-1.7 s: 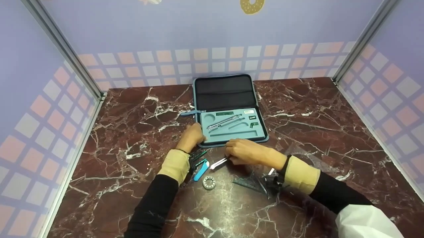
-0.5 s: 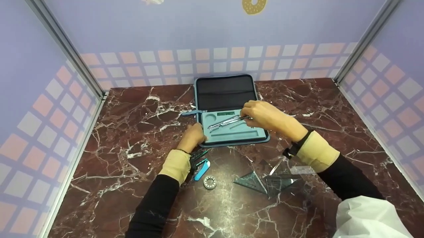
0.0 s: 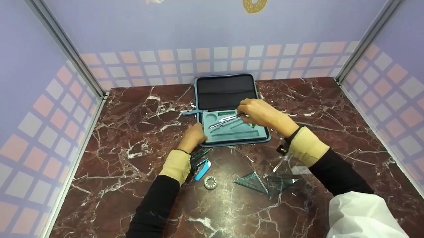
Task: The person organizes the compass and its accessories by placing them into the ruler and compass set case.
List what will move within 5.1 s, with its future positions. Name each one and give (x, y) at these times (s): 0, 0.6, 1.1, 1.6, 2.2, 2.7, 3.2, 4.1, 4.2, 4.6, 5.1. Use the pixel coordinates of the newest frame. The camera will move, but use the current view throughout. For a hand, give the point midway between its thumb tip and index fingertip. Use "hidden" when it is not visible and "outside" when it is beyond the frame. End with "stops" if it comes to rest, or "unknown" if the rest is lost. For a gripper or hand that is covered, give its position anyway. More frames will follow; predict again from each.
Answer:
silver metal compass: (234, 117) (227, 122) stops
right hand: (239, 114) (233, 117) (230, 120) (227, 121) (227, 122) (227, 124) (234, 122) (247, 136) (247, 139) (255, 146) (263, 149)

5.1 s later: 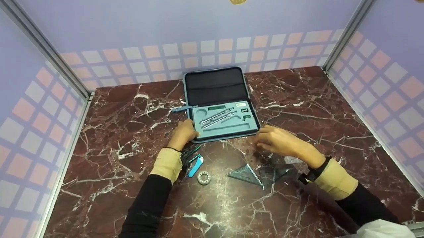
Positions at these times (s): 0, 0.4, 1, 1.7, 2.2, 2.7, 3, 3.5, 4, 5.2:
small blue and white utility knife: (195, 167) (195, 167) (195, 167) (195, 167) (195, 167) (195, 167) (197, 164) (198, 163) (205, 143) (221, 117)
left hand: (194, 126) (194, 126) (194, 125) (195, 137) (200, 149) (198, 159) (198, 160) (198, 158) (204, 141) (218, 116)
right hand: (254, 141) (254, 137) (254, 137) (251, 130) stops

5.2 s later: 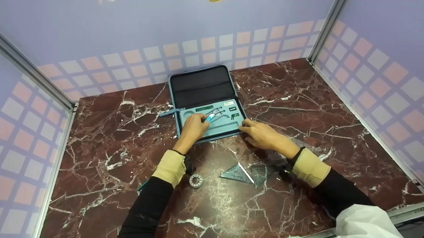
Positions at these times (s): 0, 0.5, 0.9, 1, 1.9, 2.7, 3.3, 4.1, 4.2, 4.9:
small blue and white utility knife: (209, 118) (212, 115) (218, 117) (219, 116) (221, 119) stops
green pencil: (144, 185) (144, 185) (144, 185) (144, 185) (144, 185) (144, 185) (144, 185) (144, 185) (144, 185) (153, 172)
left hand: (205, 117) (208, 112) (214, 113) (215, 113) (215, 116) (213, 114) (187, 124) (161, 160) (160, 162) (159, 167)

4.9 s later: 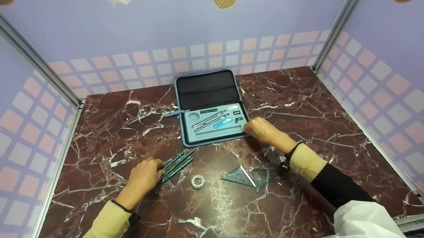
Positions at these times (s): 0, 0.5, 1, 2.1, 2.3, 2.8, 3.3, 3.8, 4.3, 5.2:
green pencil: (165, 165) (165, 165) (165, 164) (178, 145) (186, 136) (206, 129) (214, 128) (218, 129) stops
left hand: (163, 166) (162, 166) (162, 165) (174, 143) (181, 135) (200, 126) (209, 124) (212, 125) (216, 125) (213, 128)

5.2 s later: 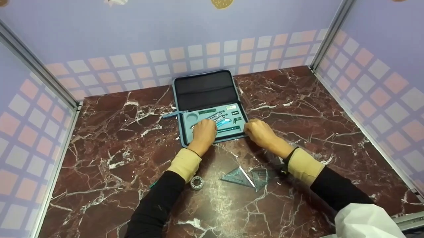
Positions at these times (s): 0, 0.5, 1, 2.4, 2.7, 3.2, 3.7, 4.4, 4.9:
green pencil: (153, 184) (153, 184) (153, 184) (153, 184) (153, 184) (153, 184) (153, 184) (153, 184) (170, 170)
left hand: (212, 129) (211, 128) (210, 129) (191, 136) (181, 145) (167, 163) (164, 169) (163, 171) (161, 171)

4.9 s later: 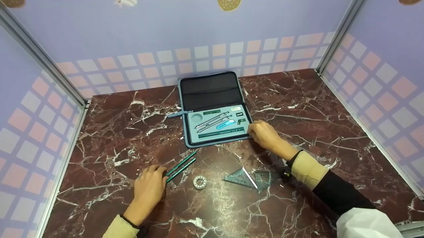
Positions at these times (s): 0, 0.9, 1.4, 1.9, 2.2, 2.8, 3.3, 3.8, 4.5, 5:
green pencil: (174, 169) (173, 167) (177, 148) (202, 134) (210, 132) (219, 130) stops
left hand: (165, 170) (162, 170) (163, 152) (186, 138) (194, 134) (203, 129) (208, 128) (208, 130) (207, 131) (206, 133)

